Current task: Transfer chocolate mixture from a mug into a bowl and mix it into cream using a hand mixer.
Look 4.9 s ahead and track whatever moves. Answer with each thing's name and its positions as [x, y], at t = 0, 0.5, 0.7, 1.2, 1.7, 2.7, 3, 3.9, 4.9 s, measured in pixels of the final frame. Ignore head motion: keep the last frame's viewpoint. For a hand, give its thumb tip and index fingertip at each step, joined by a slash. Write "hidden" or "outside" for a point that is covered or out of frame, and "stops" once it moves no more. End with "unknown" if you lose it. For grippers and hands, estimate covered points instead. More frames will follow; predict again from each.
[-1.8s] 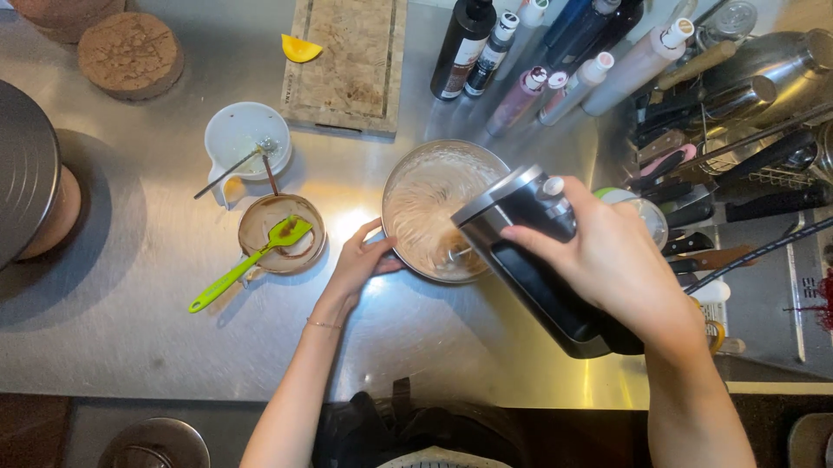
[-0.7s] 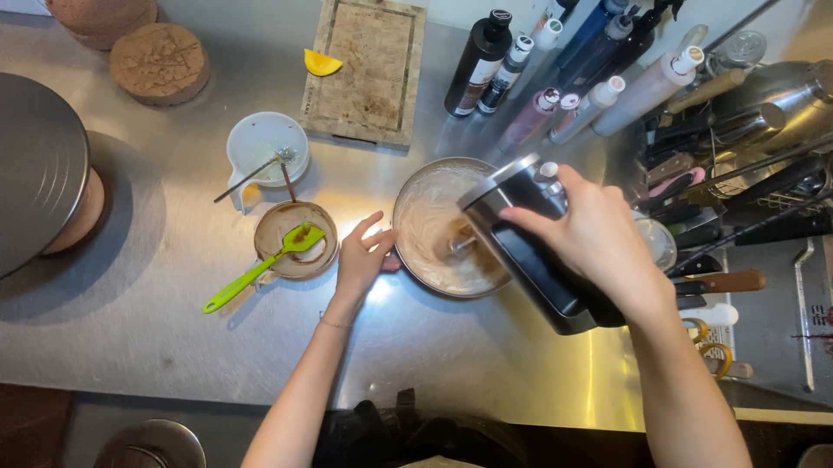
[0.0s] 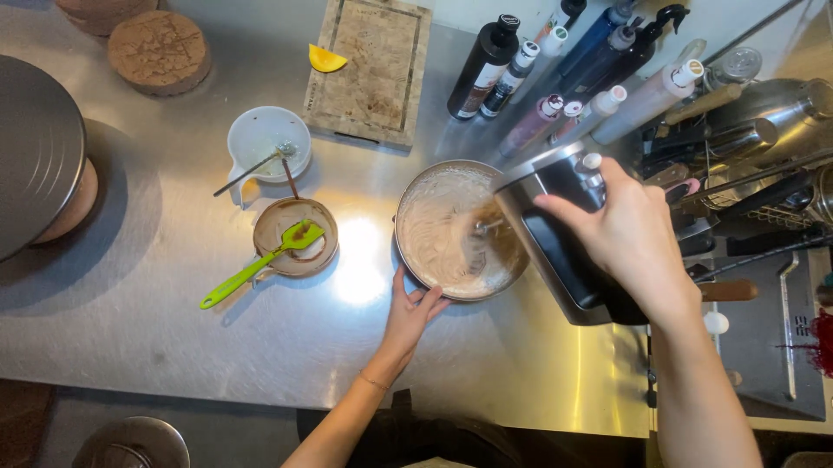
black and silver hand mixer: [570, 237] [530, 253] [539, 260] [528, 256] [539, 241] [530, 231] [576, 251] [561, 248] [541, 271]
left hand: [435, 288]/[403, 266] [434, 290]/[407, 261] [433, 290]/[407, 260] [432, 288]/[410, 260] [420, 272]/[404, 252] [431, 282]/[407, 262] [418, 273]/[399, 252] [402, 242]/[401, 234] [419, 266]/[408, 254]
right hand: [540, 207]/[576, 180] [499, 224]/[525, 183] [504, 238]/[540, 202] [505, 226]/[533, 195] [520, 208]/[555, 189] [516, 197]/[545, 173] [538, 231]/[563, 203] [523, 223]/[551, 192] [512, 237]/[546, 210]

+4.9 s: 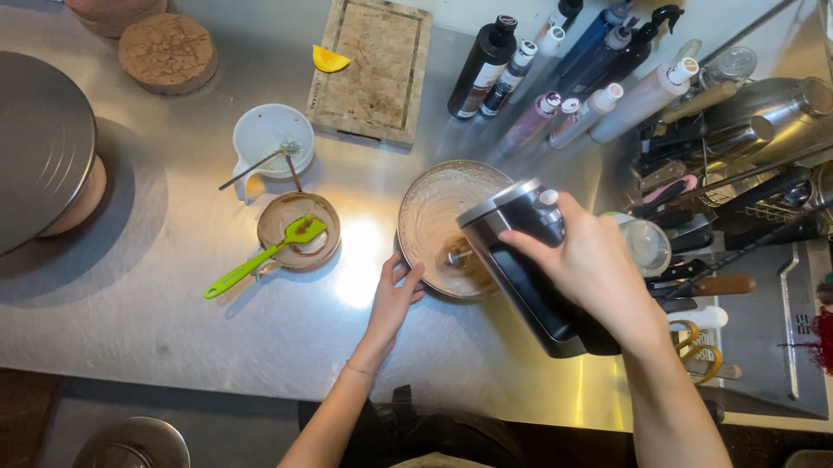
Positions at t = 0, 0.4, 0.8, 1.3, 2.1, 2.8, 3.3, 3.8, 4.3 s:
black and silver hand mixer: [536, 268] [542, 224] [509, 230] [559, 262] [543, 265] [519, 237] [552, 238] [558, 246] [550, 229]
left hand: [418, 264]/[408, 253] [429, 280]/[404, 257] [430, 281]/[407, 256] [427, 280]/[407, 256] [411, 254]/[398, 229] [434, 277]/[404, 251] [423, 273]/[404, 254] [424, 275]/[405, 252] [404, 243]/[387, 229]
right hand: [508, 234]/[541, 208] [527, 183]/[571, 168] [484, 193]/[524, 171] [540, 218]/[587, 204] [519, 230]/[557, 204] [498, 198]/[523, 173] [534, 206]/[576, 193] [527, 218]/[563, 201] [526, 198]/[566, 184]

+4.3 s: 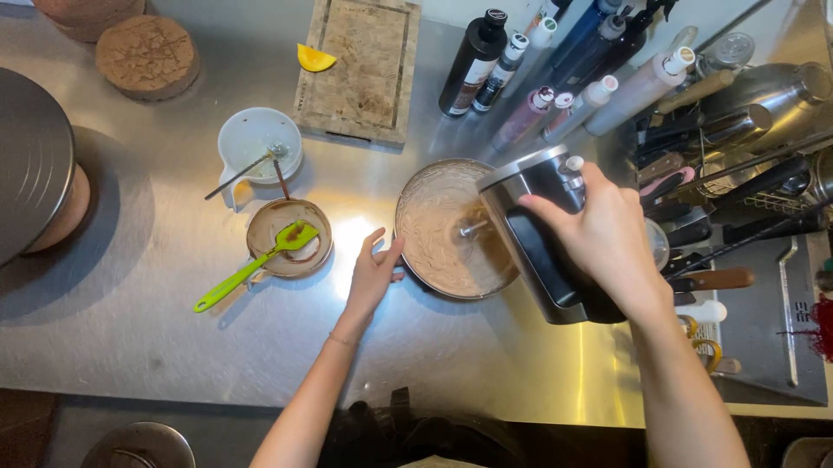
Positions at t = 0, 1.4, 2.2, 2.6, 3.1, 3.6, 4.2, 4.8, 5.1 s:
black and silver hand mixer: [549, 234] [546, 249] [535, 213] [561, 250] [514, 213] [549, 266] [539, 251] [536, 213] [562, 242]
left hand: [401, 247]/[384, 232] [417, 273]/[402, 254] [441, 284]/[408, 260] [420, 274]/[400, 245] [420, 273]/[400, 246] [412, 264]/[397, 235] [430, 274]/[411, 257] [425, 275]/[407, 252] [424, 274]/[408, 251]
right hand: [524, 203]/[565, 187] [515, 212]/[546, 185] [524, 168]/[559, 146] [534, 222]/[552, 199] [500, 174]/[538, 150] [516, 243]/[556, 207] [515, 215]/[544, 185] [528, 164]/[567, 147] [526, 222]/[560, 201]

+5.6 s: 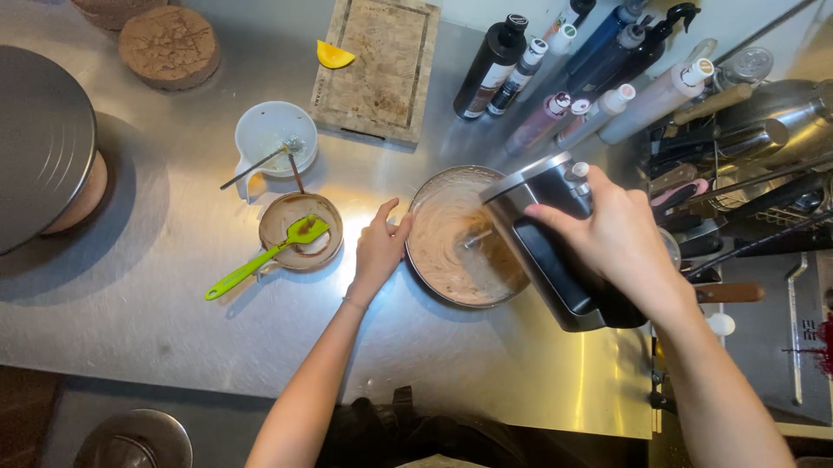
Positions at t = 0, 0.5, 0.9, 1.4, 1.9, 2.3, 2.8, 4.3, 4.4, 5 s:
black and silver hand mixer: [560, 242] [529, 229] [524, 246] [594, 284] [561, 246] [537, 235] [554, 227] [575, 268] [560, 252] [576, 254]
left hand: [410, 220]/[397, 202] [448, 297]/[422, 276] [444, 298]/[420, 276] [442, 301]/[416, 280] [417, 278]/[405, 253] [415, 272]/[402, 257] [447, 302]/[424, 280] [414, 276]/[404, 260] [428, 284]/[409, 266] [404, 247]/[395, 229]
right hand: [531, 215]/[562, 190] [508, 191]/[543, 166] [501, 216]/[529, 179] [559, 260]/[592, 218] [536, 205]/[553, 192] [517, 202]/[548, 178] [542, 184]/[583, 160] [543, 244]/[575, 211] [539, 225]/[575, 200] [537, 237]/[567, 202]

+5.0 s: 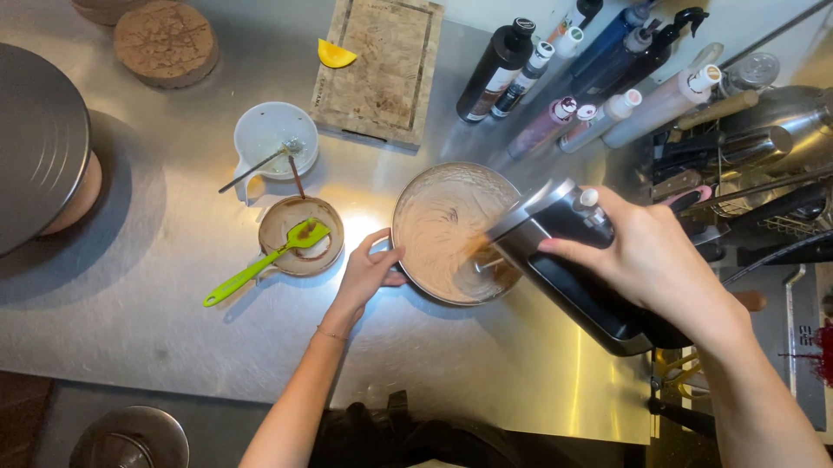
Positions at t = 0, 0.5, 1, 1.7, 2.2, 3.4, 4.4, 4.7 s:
black and silver hand mixer: [579, 266] [541, 257] [565, 257] [522, 258] [516, 244] [531, 274] [532, 258] [546, 291]
metal mixing bowl of chocolate cream: [458, 234] [459, 234] [467, 234] [463, 232] [464, 232] [467, 238] [473, 239] [475, 240]
left hand: [401, 250]/[392, 231] [445, 295]/[406, 264] [436, 287]/[405, 251] [438, 288]/[405, 248] [462, 303]/[423, 278] [429, 291]/[410, 266] [419, 298]/[417, 275] [409, 260]/[411, 242]
right hand: [540, 248]/[570, 212] [510, 217]/[540, 189] [538, 230]/[571, 205] [497, 242]/[524, 187] [508, 200]/[544, 170] [523, 253]/[556, 202] [520, 230]/[551, 194] [526, 279]/[551, 222]

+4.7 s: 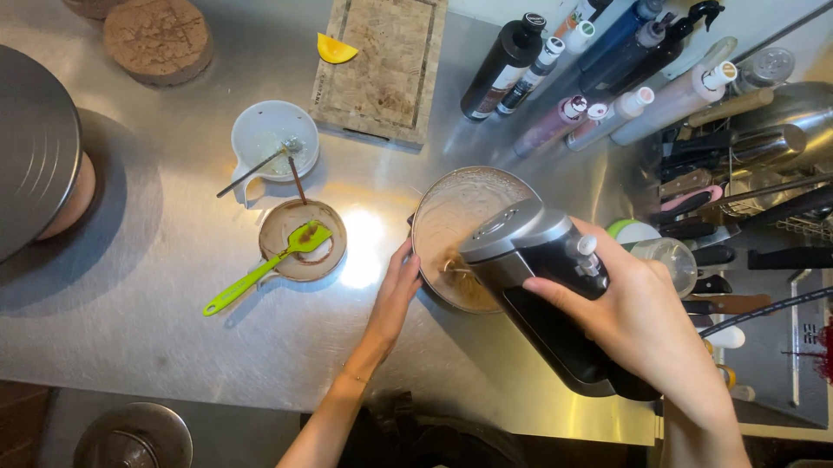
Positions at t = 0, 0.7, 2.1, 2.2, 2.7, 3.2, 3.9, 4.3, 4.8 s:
black and silver hand mixer: [553, 296] [545, 278] [541, 245] [553, 271] [567, 245] [595, 246] [576, 278] [597, 314] [614, 324]
left hand: [410, 261]/[412, 241] [411, 252]/[414, 236] [429, 276]/[422, 278] [428, 277]/[422, 281] [427, 277]/[421, 277] [425, 275]/[421, 276] [441, 229]/[434, 205] [624, 251]/[574, 184] [649, 260]/[585, 193]
right hand: [533, 284]/[558, 224] [529, 250]/[560, 200] [535, 199]/[571, 172] [536, 232]/[559, 197] [564, 200]/[604, 172] [577, 213]/[621, 183] [543, 242]/[582, 213] [581, 263]/[608, 233] [599, 283]/[624, 238]

